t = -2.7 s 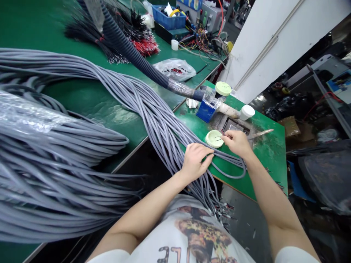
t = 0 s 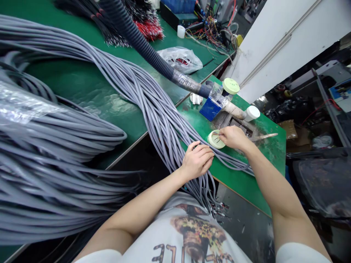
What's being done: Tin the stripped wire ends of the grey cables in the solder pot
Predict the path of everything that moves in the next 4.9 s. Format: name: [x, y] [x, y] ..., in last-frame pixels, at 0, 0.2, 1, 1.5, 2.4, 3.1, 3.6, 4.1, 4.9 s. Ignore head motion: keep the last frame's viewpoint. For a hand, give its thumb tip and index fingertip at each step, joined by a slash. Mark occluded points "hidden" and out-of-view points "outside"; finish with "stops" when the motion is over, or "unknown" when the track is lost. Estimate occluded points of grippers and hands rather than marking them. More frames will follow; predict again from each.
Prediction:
grey cable with stripped ends: [241, 165] [241, 165] [249, 163] [249, 162] [245, 190] [240, 202] [236, 201] [233, 205] [216, 205]
left hand: [211, 159]/[216, 156] [211, 159]/[216, 156] [211, 159]/[216, 156] [211, 159]/[216, 156] [217, 162]/[219, 156] [225, 160]/[226, 159] [234, 169]/[235, 164] [238, 185]/[237, 186] [221, 183]/[223, 188]
right hand: [221, 136]/[222, 138] [223, 135]/[224, 136] [242, 129]/[244, 130] [242, 130]/[244, 130] [232, 150]/[236, 160] [240, 170]/[235, 157] [239, 175]/[237, 160] [237, 169]/[237, 171] [232, 169]/[229, 173]

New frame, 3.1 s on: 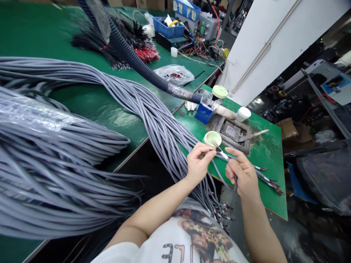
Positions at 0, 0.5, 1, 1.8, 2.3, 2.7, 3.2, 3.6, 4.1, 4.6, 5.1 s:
grey cable with stripped ends: [231, 188] [229, 190] [226, 193] [212, 195] [218, 194] [228, 187] [249, 158] [242, 152] [239, 151] [248, 144] [245, 141]
left hand: [216, 153]/[216, 152] [225, 161]/[227, 157] [230, 174]/[231, 177] [214, 174]/[218, 180] [220, 170]/[222, 172] [222, 159]/[224, 163] [217, 166]/[220, 161] [217, 167]/[221, 158] [217, 167]/[221, 157] [220, 167]/[223, 151] unknown
right hand: [229, 160]/[225, 150] [230, 166]/[229, 154] [228, 161]/[228, 163] [224, 161]/[222, 165] [229, 161]/[225, 163] [223, 171]/[219, 164] [233, 132]/[229, 131] [222, 127]/[219, 129] [219, 127]/[217, 130] [242, 121]/[239, 123] [240, 122]/[238, 124]

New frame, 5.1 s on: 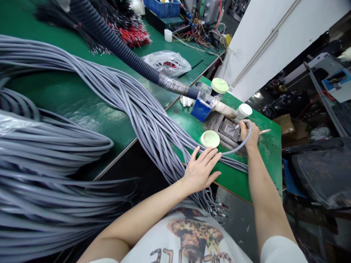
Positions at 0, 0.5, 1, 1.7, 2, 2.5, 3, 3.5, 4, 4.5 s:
grey cable with stripped ends: [245, 142] [257, 166] [226, 208] [226, 209] [226, 212] [226, 219] [226, 216] [219, 215] [216, 213] [212, 213]
right hand: [241, 121]/[239, 124] [243, 139]/[238, 135] [219, 198]/[217, 197] [222, 197]/[222, 191] [224, 193]/[217, 197] [221, 199]/[213, 208] [221, 191]/[212, 195] [213, 190]/[207, 191] [209, 187]/[204, 188] [204, 185]/[201, 187]

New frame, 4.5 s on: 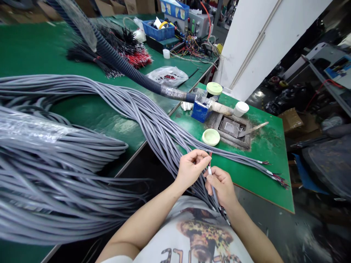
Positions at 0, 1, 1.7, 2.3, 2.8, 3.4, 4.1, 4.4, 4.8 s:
grey cable with stripped ends: [216, 197] [219, 194] [216, 195] [214, 191] [220, 186] [243, 163] [242, 161] [246, 169] [252, 183]
left hand: [211, 157]/[209, 160] [202, 158]/[203, 160] [204, 157]/[201, 157] [202, 156]/[200, 157] [207, 155]/[205, 155] [210, 158]/[213, 156] stops
right hand: [207, 174]/[205, 178] [207, 162]/[205, 162] [201, 162]/[202, 165] [203, 159]/[201, 159] [211, 151]/[212, 154] [236, 129]/[237, 131] [235, 129]/[236, 131] [234, 132]/[236, 139] [249, 147]/[246, 152]

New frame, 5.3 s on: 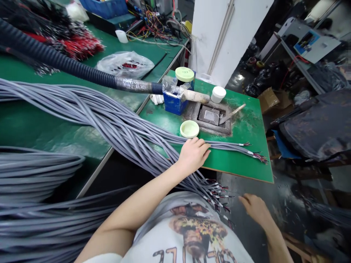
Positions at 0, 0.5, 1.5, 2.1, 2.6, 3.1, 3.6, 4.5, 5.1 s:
grey cable with stripped ends: hidden hidden [211, 180] [214, 186] [212, 188] [211, 188] [210, 188] [204, 179] [203, 180]
left hand: [209, 151]/[209, 147] [215, 148]/[212, 147] [203, 156]/[203, 153] [212, 154]/[206, 155] [200, 147]/[201, 148] [200, 149]/[199, 149] [199, 150]/[198, 151] [199, 155]/[197, 155] [195, 161]/[195, 159]
right hand: [239, 194]/[243, 203] [226, 165]/[218, 160] [204, 166]/[199, 168] [211, 158]/[207, 167] [208, 158]/[204, 167] [205, 160]/[202, 169] [204, 159]/[200, 168] [206, 160]/[204, 156] [203, 162]/[202, 159]

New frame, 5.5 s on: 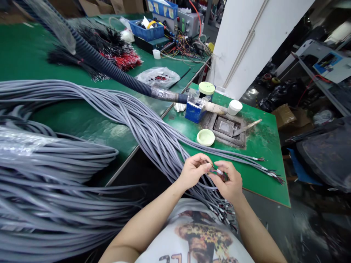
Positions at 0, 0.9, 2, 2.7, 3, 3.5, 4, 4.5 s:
grey cable with stripped ends: [217, 188] [223, 176] [224, 157] [221, 154] [225, 155] [223, 164] [227, 160] [225, 153]
left hand: [213, 165]/[211, 166] [215, 159]/[213, 161] [199, 154]/[201, 154] [199, 153]/[200, 154] [199, 153]/[200, 154] [199, 153]/[200, 154] [196, 153]/[196, 153] [194, 149]/[195, 150]
right hand: [212, 172]/[215, 165] [217, 143]/[217, 147] [227, 125]/[228, 128] [227, 124]/[228, 127] [226, 123]/[228, 127] [207, 131]/[212, 137] [217, 125]/[220, 129] [230, 124]/[231, 127]

